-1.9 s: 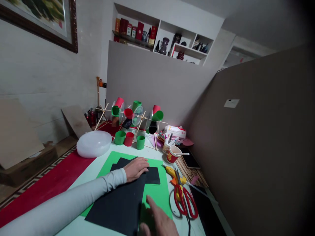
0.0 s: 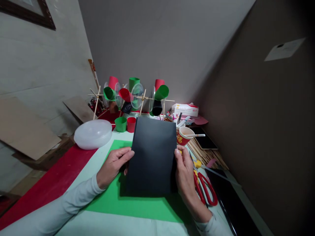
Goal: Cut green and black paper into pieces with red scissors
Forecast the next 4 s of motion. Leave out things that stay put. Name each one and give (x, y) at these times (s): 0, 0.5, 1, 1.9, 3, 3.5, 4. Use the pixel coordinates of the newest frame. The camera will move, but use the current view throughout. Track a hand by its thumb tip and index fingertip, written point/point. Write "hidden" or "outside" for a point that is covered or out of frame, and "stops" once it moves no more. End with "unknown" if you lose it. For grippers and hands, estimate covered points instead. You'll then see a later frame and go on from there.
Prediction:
black paper sheet: (153, 156) (149, 158) (149, 176) (131, 181) (129, 184) (129, 184) (128, 191)
left hand: (136, 151)/(130, 164) (131, 151)/(129, 155) (134, 159)/(136, 153) (121, 170)/(118, 161) (122, 169)/(119, 161) (121, 169)/(120, 159) unknown
right hand: (177, 149)/(173, 150) (172, 153)/(169, 154) (177, 150)/(165, 152) (147, 178)/(152, 160) (137, 193)/(146, 158) (135, 207)/(144, 162) outside/(139, 182)

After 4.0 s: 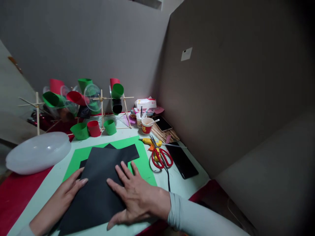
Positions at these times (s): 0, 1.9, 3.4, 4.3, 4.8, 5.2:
red-handled scissors: (159, 155) (127, 153) (115, 153) (121, 157) (122, 158) (125, 157)
black paper sheet: (96, 187) (76, 141) (76, 138) (86, 142) (90, 143) (94, 145)
right hand: (107, 230)/(108, 176) (130, 153)/(117, 159) (128, 150)/(113, 164) (127, 151)/(115, 166) (127, 152)/(116, 165) (126, 151)/(123, 163)

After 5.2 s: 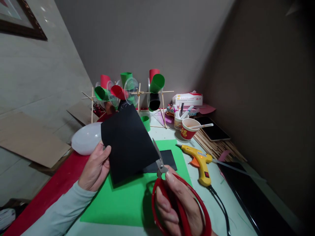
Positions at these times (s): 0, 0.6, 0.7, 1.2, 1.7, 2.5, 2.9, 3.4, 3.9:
red-handled scissors: (166, 182) (167, 181) (168, 180) (169, 179) (171, 177) (171, 178) (169, 177) (182, 170) (165, 184)
black paper sheet: (128, 144) (130, 146) (130, 147) (131, 148) (133, 149) (131, 149) (131, 149) (120, 151) (125, 189)
left hand: (114, 144)/(113, 133) (116, 145)/(114, 133) (116, 145)/(114, 133) (118, 146)/(115, 132) (118, 147)/(115, 133) (116, 146)/(113, 131) (116, 147)/(115, 132) (107, 145)/(113, 132) (122, 162)/(131, 155)
right hand: (167, 169)/(161, 183) (169, 168)/(161, 180) (169, 166)/(160, 180) (171, 166)/(160, 170) (171, 163)/(161, 168) (171, 164)/(155, 172) (166, 162)/(161, 187) (162, 172)/(163, 158) (172, 177)/(157, 178)

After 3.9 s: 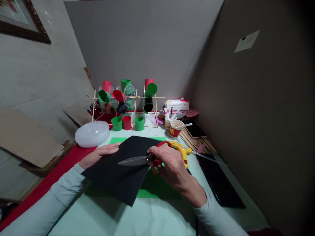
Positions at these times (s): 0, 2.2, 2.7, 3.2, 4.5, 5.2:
black paper sheet: (123, 167) (112, 128) (112, 128) (114, 129) (120, 135) (124, 142)
left hand: (121, 148)/(128, 144) (107, 135)/(108, 128) (107, 135)/(108, 127) (109, 135)/(109, 127) (117, 142)/(117, 141) (121, 145)/(122, 146)

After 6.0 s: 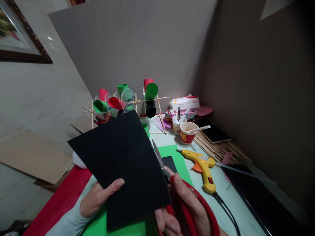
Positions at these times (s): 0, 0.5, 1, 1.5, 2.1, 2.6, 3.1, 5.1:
red-handled scissors: (172, 185) (172, 181) (193, 170) (181, 165) (196, 192) stops
black paper sheet: (127, 167) (126, 169) (132, 175) (124, 155) (132, 159) (127, 161) (153, 212) (153, 212)
black paper sheet: hidden hidden hidden hidden (161, 160) (175, 135) (151, 168) (134, 175)
left hand: (122, 173)/(126, 172) (122, 176)/(125, 171) (122, 181)/(126, 169) (118, 166)/(117, 148) (122, 166)/(124, 150) (123, 164)/(123, 153) (119, 166)/(123, 157) (92, 199)/(118, 166)
right hand: (172, 169)/(146, 174) (172, 169)/(153, 163) (191, 150)/(175, 182) (192, 171)/(185, 167) (158, 180)/(153, 168) (212, 142)/(209, 136) (184, 150)/(184, 149) (170, 159)/(167, 161)

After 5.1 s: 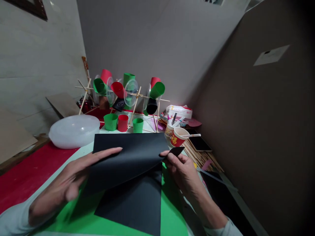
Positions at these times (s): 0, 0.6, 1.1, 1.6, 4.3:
black paper sheet: (130, 161) (128, 151) (133, 157) (121, 210) (124, 197)
left hand: (88, 173)/(112, 149) (103, 160)/(102, 157) (108, 162)/(110, 156) (75, 219)/(101, 209) (91, 188)/(101, 183)
right hand: (167, 153)/(162, 155) (165, 155)/(167, 165) (159, 168)/(158, 171) (169, 229)/(147, 215) unknown

